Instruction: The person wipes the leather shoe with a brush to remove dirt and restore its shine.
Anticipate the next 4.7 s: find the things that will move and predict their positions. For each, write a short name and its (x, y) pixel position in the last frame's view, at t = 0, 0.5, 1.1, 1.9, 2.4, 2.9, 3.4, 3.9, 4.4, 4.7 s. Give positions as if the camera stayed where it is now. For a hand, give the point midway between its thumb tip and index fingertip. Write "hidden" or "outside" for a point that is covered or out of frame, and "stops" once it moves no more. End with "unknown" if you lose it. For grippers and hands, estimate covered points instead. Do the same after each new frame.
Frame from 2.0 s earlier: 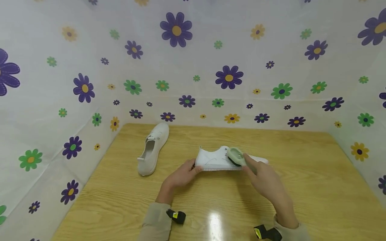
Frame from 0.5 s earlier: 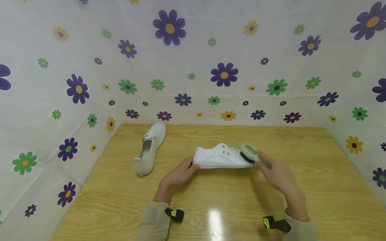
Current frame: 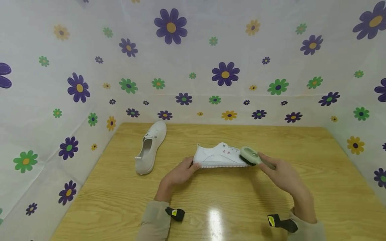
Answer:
pale green shoe brush: (253, 157) (240, 157) (245, 154) (260, 158) (272, 156) (268, 157) (258, 159) (248, 160) (246, 158) (268, 156)
left hand: (195, 159) (195, 158) (194, 158) (197, 165) stops
right hand: (249, 156) (239, 155) (242, 152) (253, 156) (264, 156) (261, 156) (252, 157) (246, 157) (244, 156) (260, 155)

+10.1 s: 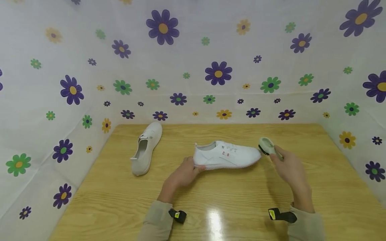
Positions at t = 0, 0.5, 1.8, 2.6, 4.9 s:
pale green shoe brush: hidden hidden (254, 153) (263, 150) (266, 151)

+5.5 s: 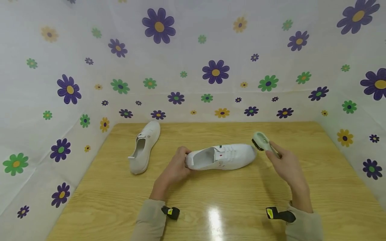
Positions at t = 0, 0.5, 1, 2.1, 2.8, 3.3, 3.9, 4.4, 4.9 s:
pale green shoe brush: (263, 143) (264, 146) hidden (260, 143) (246, 146) (240, 145) (208, 156) (239, 147) (212, 157)
left hand: (188, 160) (189, 155) (191, 153) (189, 157) (190, 152) stops

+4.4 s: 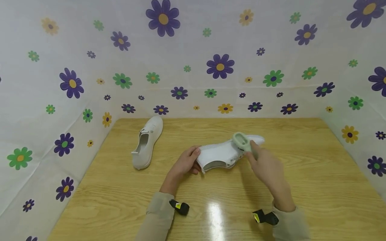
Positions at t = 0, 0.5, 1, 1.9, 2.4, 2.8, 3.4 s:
pale green shoe brush: (243, 143) (215, 152) (231, 145) (222, 150) (234, 146) (255, 139) (240, 143)
right hand: (237, 146) (217, 152) (229, 147) (225, 149) (232, 148) (247, 143) (233, 147)

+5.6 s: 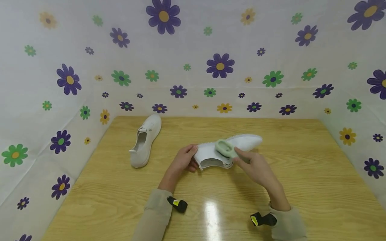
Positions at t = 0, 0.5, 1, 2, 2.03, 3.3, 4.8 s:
white leather shoe: (229, 145) (224, 150) (225, 148) stops
pale green shoe brush: (228, 150) (232, 142) (224, 146) (208, 153) (206, 155) (256, 136) (221, 156)

